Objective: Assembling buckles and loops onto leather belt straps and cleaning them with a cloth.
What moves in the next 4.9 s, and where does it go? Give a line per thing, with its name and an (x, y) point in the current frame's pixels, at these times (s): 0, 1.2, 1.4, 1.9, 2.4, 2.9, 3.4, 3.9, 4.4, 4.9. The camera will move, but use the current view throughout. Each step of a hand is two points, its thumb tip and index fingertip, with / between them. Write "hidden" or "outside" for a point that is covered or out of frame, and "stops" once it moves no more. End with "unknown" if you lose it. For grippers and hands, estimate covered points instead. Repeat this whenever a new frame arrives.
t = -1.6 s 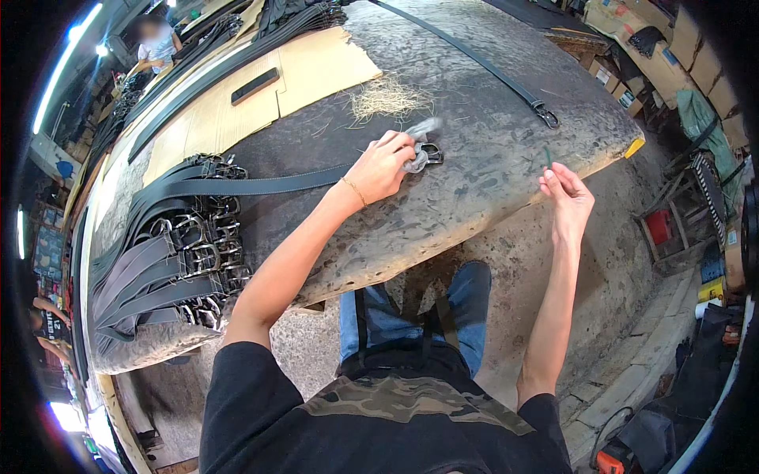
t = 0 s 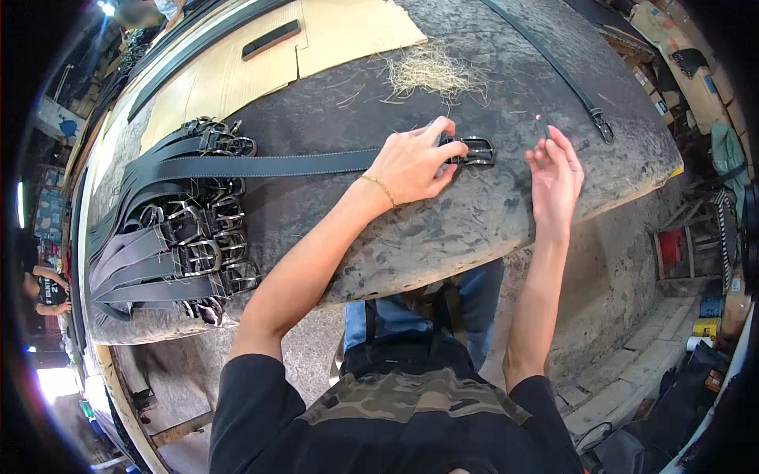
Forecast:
black leather belt with metal buckle: (326, 162) (294, 213) (290, 202) (301, 192) (302, 195) (304, 194) (303, 190) (320, 178) stops
grey cloth: (445, 152) (415, 167) (410, 155) (408, 150) (408, 151) (407, 150) (412, 142) (443, 173) (453, 168) (424, 173)
thin green stick with glowing tip: (543, 128) (531, 129) (534, 127) (470, 129) (451, 152) (449, 152) (493, 118) (507, 141) (509, 138) (501, 138)
left hand: (449, 168)/(458, 154) (415, 156)/(419, 151) (416, 152)/(427, 141) (423, 153)/(422, 149) (421, 150)/(420, 146) (423, 150)/(421, 147) (432, 138)/(431, 107) (459, 175)/(454, 162) (465, 160)/(459, 156) (439, 180)/(431, 177)
right hand: (550, 143)/(548, 127) (539, 140)/(537, 127) (542, 139)/(540, 126) (485, 131)/(480, 122) (460, 145)/(460, 143) (458, 146)/(458, 144) (505, 126)/(502, 117) (517, 147)/(516, 138) (519, 147)/(517, 138) (511, 146)/(508, 137)

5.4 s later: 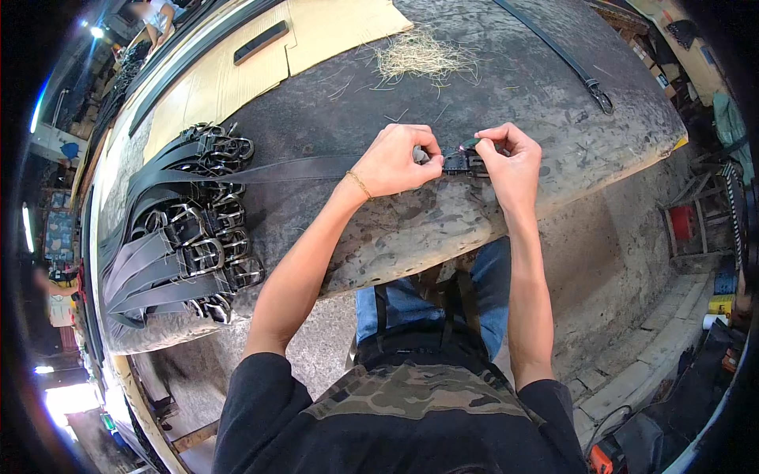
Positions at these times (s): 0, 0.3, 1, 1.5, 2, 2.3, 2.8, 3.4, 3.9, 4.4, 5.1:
grey cloth: (420, 155) (420, 155) (421, 157) (412, 153) (441, 174) (446, 180) (447, 178) (448, 179) (438, 180) (428, 188) (408, 190)
thin green stick with glowing tip: (471, 145) (469, 147) (469, 147) (483, 137) (487, 134) (472, 143) (480, 141) (478, 140) (463, 149) stops
left hand: (438, 163)/(433, 161) (437, 164)/(433, 162) (435, 165)/(430, 162) (433, 169)/(427, 161) (448, 157)/(448, 152) (446, 157)/(444, 155) (446, 158)/(442, 153) (448, 155)/(442, 152) (442, 153)/(435, 154) (438, 154)/(434, 154) (435, 169)/(436, 167)
right hand: (479, 140)/(482, 141) (478, 143)/(479, 142) (478, 144)/(479, 143) (494, 134)/(493, 135) (500, 130)/(499, 132) (484, 139)/(484, 139) (490, 136)/(489, 135) (489, 136)/(490, 137) (475, 145)/(476, 143) stops

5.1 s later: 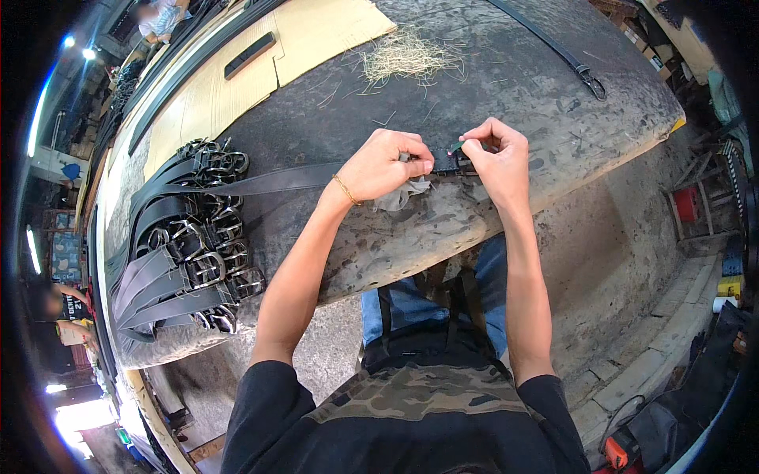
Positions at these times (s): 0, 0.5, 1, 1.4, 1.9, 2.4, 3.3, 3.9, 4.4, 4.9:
grey cloth: (401, 192) (398, 192) (404, 189) (415, 190) (416, 192) (412, 191) (400, 157) (392, 195) (387, 206) (414, 185)
thin green stick with glowing tip: (457, 148) (456, 149) (496, 122) (485, 129) (462, 157) (460, 159) (499, 128) (496, 127) (489, 129) (486, 132)
left hand: (426, 169)/(427, 167) (423, 168)/(426, 167) (433, 163)/(442, 154) (441, 161)/(443, 156) (434, 161)/(437, 157) (433, 157)/(436, 153) (407, 123)/(408, 115) (425, 167)/(430, 160) (424, 174)/(429, 165) (422, 169)/(419, 161)
right hand: (465, 141)/(469, 142) (465, 143)/(467, 144) (508, 122)/(507, 122) (504, 129)/(501, 127) (471, 155)/(474, 154) (470, 156)/(473, 155) (513, 132)/(510, 128) (510, 131)/(506, 127) (506, 129)/(502, 126) (500, 131)/(497, 128)

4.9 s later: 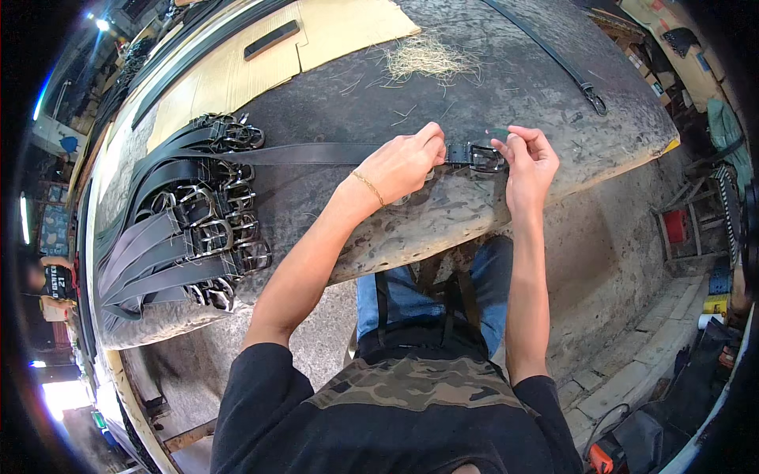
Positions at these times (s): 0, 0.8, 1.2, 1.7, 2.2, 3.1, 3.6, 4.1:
black leather belt with metal buckle: (327, 153) (316, 149) (308, 150) (311, 141) (306, 144) (306, 142) (297, 145) (299, 153)
grey cloth: (427, 175) (417, 170) (397, 191) (400, 188) (393, 191) (391, 191) (384, 179) (397, 175)
thin green stick with glowing tip: (498, 133) (494, 134) (519, 128) (489, 132) (486, 134) (456, 156) (460, 150) (491, 129)
left hand: (436, 162)/(434, 153) (423, 172)/(425, 160) (432, 167)/(445, 150) (416, 150)/(416, 141) (428, 157)/(432, 150) (414, 156)/(412, 152) (402, 138)/(397, 133) (434, 128)/(436, 118)
right hand: (511, 133)/(508, 130) (509, 134)/(504, 131) (530, 132)/(528, 127) (503, 134)/(499, 131) (500, 135)/(496, 131) (466, 154)/(467, 153) (473, 147)/(472, 145) (505, 132)/(501, 130)

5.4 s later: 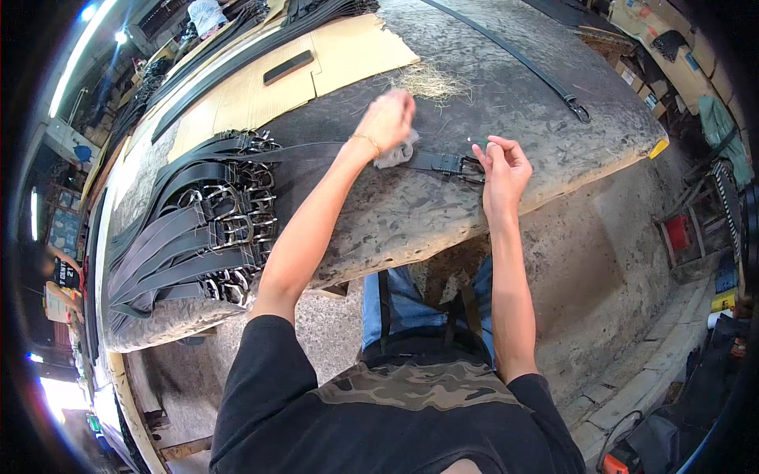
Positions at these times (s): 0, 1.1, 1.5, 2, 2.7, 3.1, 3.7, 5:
grey cloth: (397, 152) (379, 173) (402, 183) (401, 197) (419, 206) (507, 177) hidden (424, 179)
thin green stick with glowing tip: (479, 140) (479, 130) (561, 169) (592, 161) (612, 168) (587, 174) (628, 276) (585, 222)
left hand: (405, 115)/(408, 111) (413, 147)/(411, 136) (420, 214)/(419, 196) (425, 237)/(423, 222) (429, 251)/(429, 244) (517, 198)/(516, 186) (559, 163)/(539, 175) (433, 170)/(424, 161)
right hand: (492, 143)/(488, 141) (488, 143)/(490, 135) (567, 180)/(572, 172) (591, 178)/(592, 169) (612, 180)/(611, 173) (597, 177)/(600, 176) (620, 283)/(623, 277) (585, 231)/(583, 224)

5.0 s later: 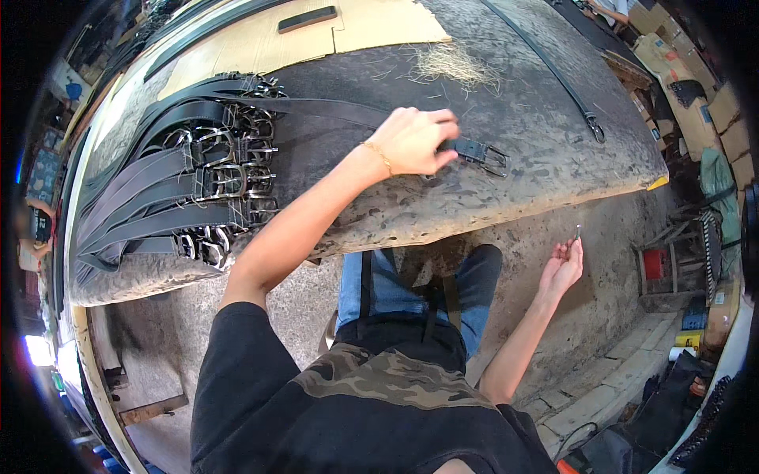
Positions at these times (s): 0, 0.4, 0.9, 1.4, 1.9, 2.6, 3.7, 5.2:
black leather belt with metal buckle: (336, 109) (342, 117) (342, 117) (347, 117) (347, 118) (349, 117) (342, 115) (351, 136)
grey cloth: (436, 160) (462, 132) (460, 147) (437, 156) (428, 147) (414, 135) (385, 134) (441, 123)
thin green stick with glowing tip: (579, 233) (573, 236) (577, 250) (571, 244) (563, 243) (563, 257) (560, 253) (569, 221)
left hand: (447, 152)/(439, 141) (462, 135)/(465, 117) (449, 175)/(466, 160) (432, 150)/(462, 137) (456, 135)/(456, 131) (462, 163)/(476, 142) (446, 151)/(452, 136) (472, 154)/(493, 135)
right hand: (577, 242)/(576, 235) (574, 244)/(571, 238) (578, 261)/(577, 253) (572, 255)/(570, 248) (565, 252)/(562, 245) (565, 268)/(563, 261) (562, 263)/(560, 256) (571, 234)/(571, 226)

